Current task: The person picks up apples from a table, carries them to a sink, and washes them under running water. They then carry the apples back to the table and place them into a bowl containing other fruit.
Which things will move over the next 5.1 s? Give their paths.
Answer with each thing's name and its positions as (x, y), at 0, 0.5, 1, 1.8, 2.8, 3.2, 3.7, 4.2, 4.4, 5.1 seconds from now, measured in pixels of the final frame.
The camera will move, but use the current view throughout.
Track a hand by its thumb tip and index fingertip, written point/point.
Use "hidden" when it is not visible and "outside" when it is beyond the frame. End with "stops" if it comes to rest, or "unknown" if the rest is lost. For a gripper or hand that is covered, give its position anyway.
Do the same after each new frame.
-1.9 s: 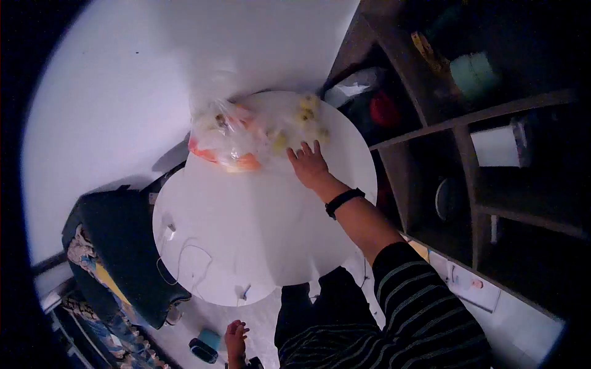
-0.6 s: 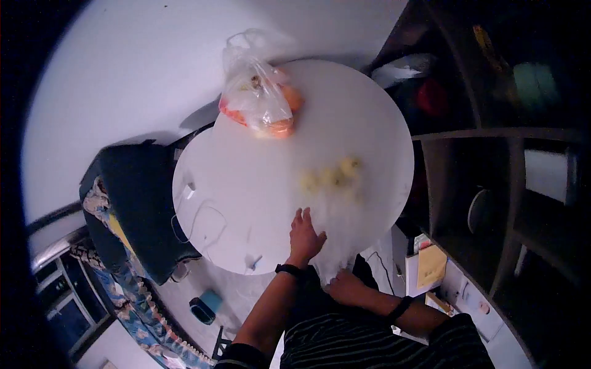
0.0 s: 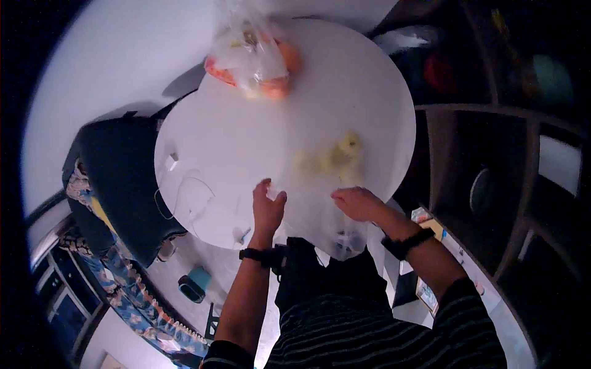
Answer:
thin clear plastic bag: (325, 196) (329, 202) (331, 186) (336, 181) (347, 191) stops
yellow-green apple: (307, 165) (307, 165) (312, 159) (319, 160) (327, 154) (318, 160) (311, 168) (302, 156) (299, 154) (271, 175)
yellow-green apple: (350, 173) (350, 170) (350, 166) (358, 171) (357, 161) (327, 182) (313, 191) (305, 181) (303, 180) (272, 208)
yellow-green apple: (332, 163) (332, 163) (332, 163) (332, 163) (332, 163) (332, 163) (332, 163) (332, 163) (337, 157) (341, 151)
yellow-green apple: (348, 145) (348, 145) (348, 145) (348, 145) (348, 145) (348, 145) (348, 145) (365, 139) (368, 141) (363, 165)
left hand: (281, 194)/(267, 180) (308, 187)/(314, 175) (319, 170)/(318, 156) (320, 170)/(320, 155) (321, 149)/(321, 150) (297, 161)/(324, 160) (289, 165)/(315, 161) (280, 156)/(306, 149) (277, 155)/(305, 148) unknown
right hand: (336, 202)/(336, 199) (339, 157)/(340, 148) (343, 175)/(356, 164) (356, 178)/(359, 163) (347, 180)/(347, 154) (318, 214)/(317, 173) (338, 169)/(338, 151) (343, 167)/(346, 142) (338, 169)/(341, 144) (338, 169)/(340, 150)

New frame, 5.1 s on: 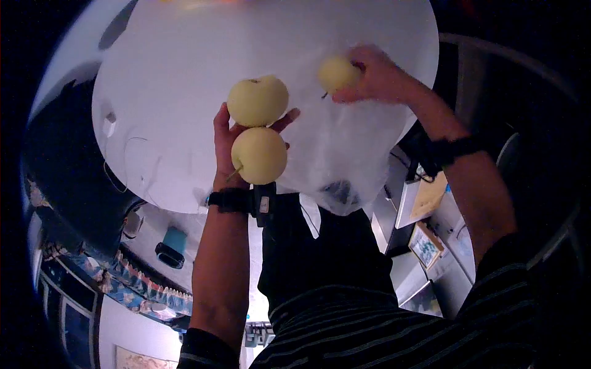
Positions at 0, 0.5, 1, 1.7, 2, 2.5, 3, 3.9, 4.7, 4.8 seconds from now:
yellow-green apple: (219, 120) (183, 158) (171, 220) (167, 321) (226, 309) (271, 354) (292, 355) (316, 358) (293, 352) (294, 351)
yellow-green apple: (230, 180) (204, 216) (200, 250) (208, 323) (253, 314) (290, 355) (302, 354) (314, 358) (292, 352) (293, 351)
yellow-green apple: (338, 75) (314, 313) (371, 347) (427, 356) (423, 339) (340, 368) (296, 366) (270, 358) stops
yellow-green apple: (407, 99) (455, 189) (445, 302) (462, 316) (463, 300) (357, 354) (282, 363) (266, 353) stops
right hand: (336, 102)/(338, 73) (527, 253)/(370, 195) (462, 341)/(423, 313) (475, 333)/(459, 326) (477, 317)/(450, 314) outside/(339, 360) outside/(285, 360) (263, 357)/(271, 351) stops

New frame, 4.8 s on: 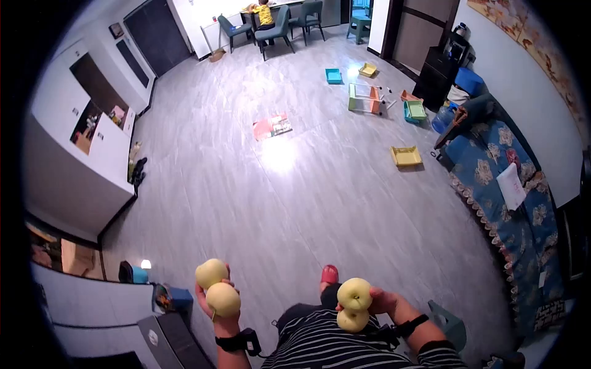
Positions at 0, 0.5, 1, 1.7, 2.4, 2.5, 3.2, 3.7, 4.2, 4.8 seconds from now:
yellow-green apple: (211, 274) (209, 136) (260, 46) (282, 18) (301, 3) (304, 3) outside outside outside outside
yellow-green apple: (223, 299) (214, 149) (258, 51) (279, 20) (300, 3) (303, 3) outside outside outside outside
yellow-green apple: (353, 319) (307, 134) (308, 57) (307, 18) (322, 7) (324, 7) outside outside outside outside
yellow-green apple: (355, 294) (306, 123) (311, 55) (311, 18) (323, 8) (326, 7) (341, 0) outside outside outside
left hand: (196, 281)/(213, 263) (198, 139)/(211, 131) (252, 44)/(264, 47) (276, 15)/(283, 19) (297, 1)/(303, 4) (300, 1)/(305, 4) outside outside outside outside
right hand: (371, 291)/(339, 300) (315, 112)/(298, 135) (317, 48)/(304, 62) (316, 14)/(308, 22) (326, 5)/(320, 10) (329, 5)/(323, 10) outside/(339, 2) outside outside outside

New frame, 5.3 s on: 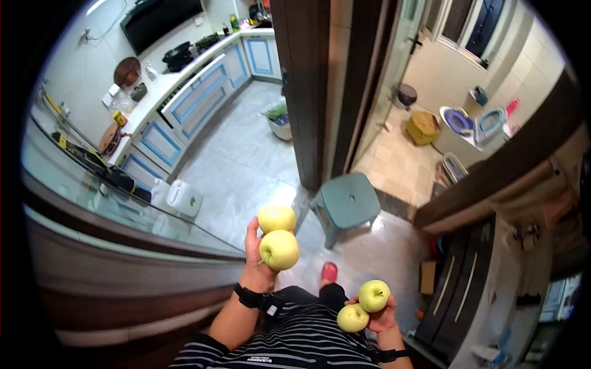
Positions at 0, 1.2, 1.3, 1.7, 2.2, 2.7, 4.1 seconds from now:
yellow-green apple: (276, 219) (174, 106) (178, 93) (202, 70) (221, 43) (236, 30) (265, 28)
yellow-green apple: (279, 250) (176, 95) (179, 82) (197, 56) (216, 31) (233, 20) (258, 15)
yellow-green apple: (352, 318) (223, 73) (226, 65) (227, 53) (232, 40) (249, 30) (265, 25)
yellow-green apple: (374, 295) (233, 65) (237, 58) (238, 47) (243, 36) (259, 27) (275, 23)
left hand: (255, 217)/(285, 218) (168, 91)/(179, 89) (171, 78)/(183, 77) (193, 55)/(203, 55) (215, 31)/(223, 31) (233, 19)/(240, 21) (261, 15)/(265, 18)
right hand: (394, 295)/(359, 292) (241, 59)/(229, 69) (245, 53)/(232, 62) (246, 43)/(233, 50) (249, 33)/(240, 38) (263, 25)/(256, 29) (278, 21)/(273, 24)

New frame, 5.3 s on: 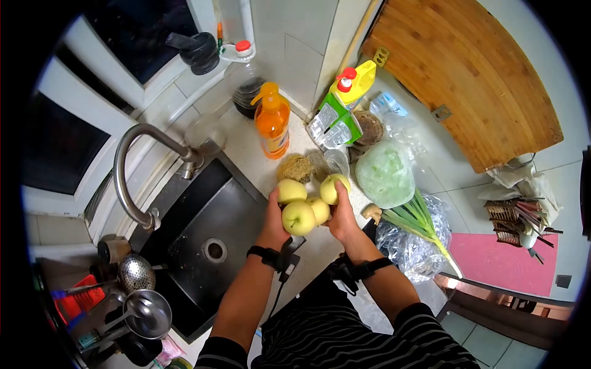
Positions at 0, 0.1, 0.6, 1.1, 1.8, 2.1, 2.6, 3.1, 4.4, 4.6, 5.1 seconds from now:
yellow-green apple: (319, 210) (319, 201) (330, 200) stops
yellow-green apple: (333, 188) (337, 181) (356, 202) (341, 231) (339, 237) (341, 238) (300, 247) (194, 248) (209, 246) (203, 241) (205, 241)
left hand: (276, 186)/(295, 186) (277, 179)/(295, 179) (296, 197)/(285, 187) (304, 208)/(285, 188) (286, 207)/(275, 198) (286, 208)/(275, 200) (262, 235)/(265, 223) (180, 243)/(201, 237) (199, 232)/(205, 231) (191, 232)/(200, 230) (190, 234)/(200, 229)
right hand: (340, 181)/(325, 187) (343, 174)/(329, 179) (351, 203)/(351, 201) (330, 240)/(342, 229) (328, 245)/(342, 232) (329, 248)/(344, 233) (293, 264)/(309, 229) (192, 220)/(195, 198) (199, 239)/(205, 224) (194, 228)/(204, 226) (196, 227)/(199, 224)

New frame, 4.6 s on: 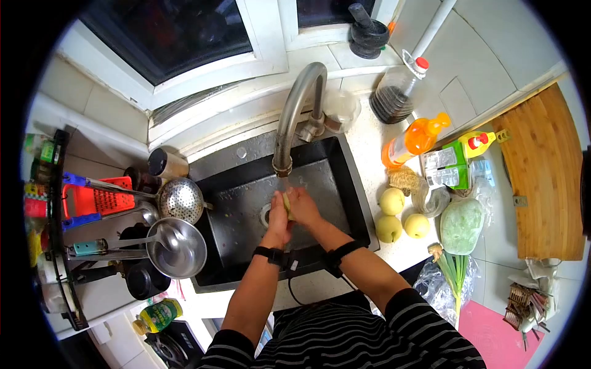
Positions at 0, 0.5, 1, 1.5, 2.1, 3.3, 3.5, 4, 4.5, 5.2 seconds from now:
yellow-green apple: (389, 229) (389, 229) (389, 229) (389, 229) (389, 229) (347, 233) (316, 219) (289, 208) (290, 198) (293, 209)
yellow-green apple: (288, 206) (292, 207) (289, 203) (282, 211) (286, 241) (346, 279) stops
metal faucet handle: (306, 133) (306, 133) (306, 133) (309, 137) (305, 135) (305, 135) (305, 135) (293, 132) stops
left hand: (282, 192)/(289, 194) (282, 194)/(289, 193) (274, 193)/(292, 191) (266, 202)/(286, 204) (287, 237)/(284, 224) (336, 252)/(329, 225) (315, 221)/(310, 204) (269, 197)/(293, 203) (277, 187)/(285, 189) (280, 191)/(292, 193)
right hand: (286, 190)/(291, 192) (290, 190)/(290, 188) (287, 196)/(292, 181) (293, 154)/(290, 138) (315, 212)/(315, 195) (352, 232)/(352, 222) (323, 215)/(324, 216) (289, 144)/(289, 122) (297, 158)/(304, 142) (285, 193)/(286, 191)

